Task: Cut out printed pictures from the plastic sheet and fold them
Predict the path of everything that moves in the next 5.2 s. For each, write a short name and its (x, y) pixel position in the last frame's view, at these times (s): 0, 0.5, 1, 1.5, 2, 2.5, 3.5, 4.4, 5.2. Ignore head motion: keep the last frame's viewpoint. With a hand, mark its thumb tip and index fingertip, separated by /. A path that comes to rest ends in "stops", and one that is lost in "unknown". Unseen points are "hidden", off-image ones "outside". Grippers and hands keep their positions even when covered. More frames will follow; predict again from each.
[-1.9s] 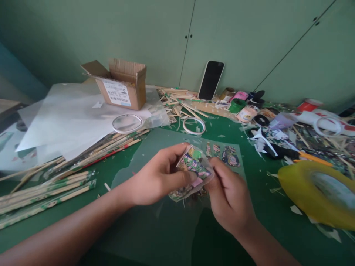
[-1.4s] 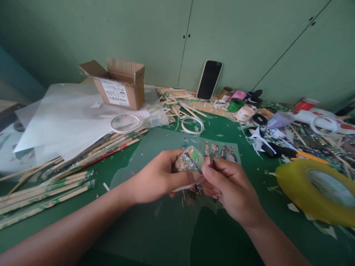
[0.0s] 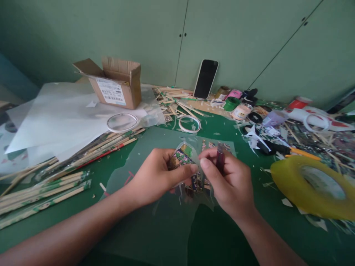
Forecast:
colorful printed picture cutout: (182, 161) (188, 168) (188, 167) (178, 155) (179, 159) (178, 159) (179, 159) stops
slim purple craft knife: (220, 161) (235, 146) (215, 171) (201, 162) (202, 168) (200, 165) (202, 170) stops
left hand: (198, 172)/(188, 181) (202, 180)/(190, 189) (204, 180)/(194, 186) (195, 157)/(189, 176) (199, 172)/(190, 186) (196, 167)/(185, 188) (197, 171)/(172, 187) (199, 173)/(178, 195) (194, 169)/(176, 194)
right hand: (203, 161)/(200, 166) (214, 151)/(210, 157) (203, 157)/(207, 168) (200, 167)/(194, 173) (199, 171)/(192, 175) (198, 169)/(191, 171) (199, 170)/(192, 170) (198, 173)/(191, 173) (198, 173)/(190, 175)

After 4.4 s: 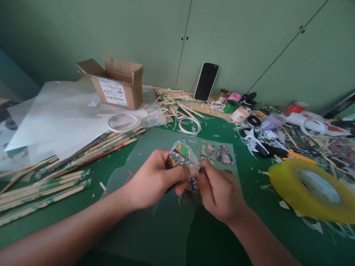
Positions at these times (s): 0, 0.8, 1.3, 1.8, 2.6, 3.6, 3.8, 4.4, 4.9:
colorful printed picture cutout: (181, 160) (181, 161) (181, 162) (181, 162) (183, 170) (186, 172) (186, 172) (190, 177) (194, 187)
slim purple craft knife: (202, 171) (201, 171) (202, 173) hidden hidden hidden hidden (214, 167) (214, 180)
left hand: (199, 174)/(179, 195) (194, 169)/(177, 194) (197, 172)/(176, 195) (197, 173)/(175, 198) (192, 171)/(178, 200) (192, 175)/(179, 201) (194, 174)/(181, 201) (202, 179)/(193, 198) (206, 176)/(202, 191)
right hand: (198, 173)/(191, 173) (198, 174)/(190, 176) (198, 174)/(191, 178) (198, 174)/(190, 177) (196, 174)/(189, 176) (199, 175)/(187, 177) (198, 174)/(187, 175) (200, 169)/(207, 180) (209, 169)/(211, 177)

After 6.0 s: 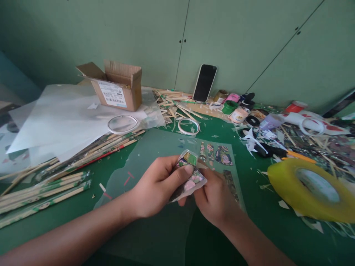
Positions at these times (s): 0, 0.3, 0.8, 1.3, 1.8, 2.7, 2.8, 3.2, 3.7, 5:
slim purple craft knife: (207, 169) (204, 171) (218, 158) (207, 164) hidden hidden hidden hidden hidden (202, 166)
left hand: (196, 164)/(190, 185) (195, 165)/(190, 186) (203, 172)/(193, 191) (196, 161)/(189, 178) (199, 165)/(188, 178) (196, 163)/(184, 182) (196, 164)/(184, 182) (197, 167)/(183, 185) (198, 168)/(183, 186) (203, 168)/(201, 182)
right hand: (192, 174)/(186, 177) (197, 167)/(197, 175) (210, 156)/(203, 161) (207, 165)/(199, 177) (197, 175)/(187, 174) (196, 175)/(188, 174) (196, 174)/(189, 174) (196, 174)/(189, 173) (198, 174)/(187, 173) (203, 169)/(196, 171)

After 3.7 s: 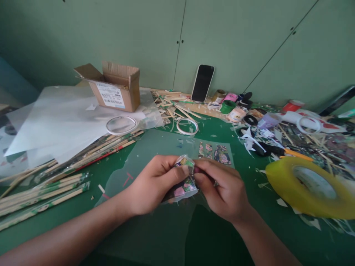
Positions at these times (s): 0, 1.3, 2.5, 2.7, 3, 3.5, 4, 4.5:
left hand: (196, 168)/(182, 186) (202, 167)/(200, 182) (196, 165)/(184, 187) (199, 166)/(184, 188) (202, 167)/(185, 189) (202, 170)/(184, 191) (201, 168)/(184, 190) (201, 171)/(182, 193)
right hand: (196, 174)/(186, 173) (202, 169)/(195, 171) (197, 170)/(188, 169) stops

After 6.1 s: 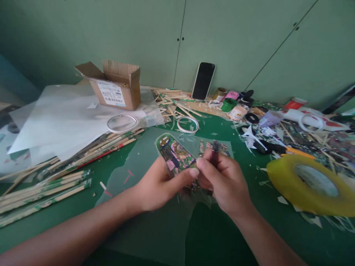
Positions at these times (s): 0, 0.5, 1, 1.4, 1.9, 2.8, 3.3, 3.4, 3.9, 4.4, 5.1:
colorful printed picture cutout: (176, 155) (176, 155) (166, 144) (168, 145) (169, 144) (170, 146) (170, 148) (170, 148) (170, 148) (171, 147) (175, 150)
slim purple craft knife: (214, 157) (210, 163) (197, 162) (196, 163) (196, 163) (197, 166) stops
left hand: (205, 173)/(193, 183) (194, 175)/(192, 187) (185, 152)/(185, 172) (188, 153)/(191, 172) (188, 154)/(189, 175) (189, 158)/(187, 180) (191, 155)/(191, 177) (192, 157)/(190, 180) (195, 160)/(189, 182) (198, 159)/(188, 183) (197, 163)/(185, 182)
right hand: (198, 159)/(204, 172) (194, 165)/(203, 180) (196, 166)/(189, 170) (196, 165)/(188, 169) (196, 166)/(188, 170) (195, 166)/(187, 162) stops

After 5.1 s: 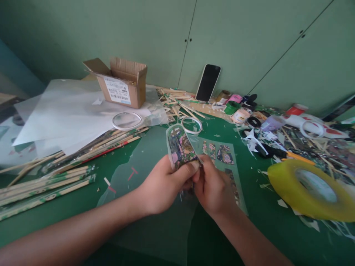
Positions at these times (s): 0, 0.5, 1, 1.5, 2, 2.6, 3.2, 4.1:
colorful printed picture cutout: (181, 149) (186, 153) (187, 176) (186, 186) (184, 192) (183, 192) (185, 194) (183, 176)
slim purple craft knife: (201, 166) (216, 158) (206, 157) hidden hidden hidden hidden (202, 160)
left hand: (204, 162)/(191, 180) (203, 167)/(194, 179) (198, 161)/(192, 170) (198, 160)/(192, 174) (198, 162)/(194, 176) (195, 164)/(191, 178) (197, 165)/(193, 181) (192, 152)/(186, 165)
right hand: (198, 167)/(191, 162) (201, 160)/(202, 170) (206, 159)/(202, 174) (200, 161)/(206, 180) (201, 166)/(205, 185) (199, 167)/(204, 188) (200, 170)/(203, 191) (202, 164)/(198, 180)

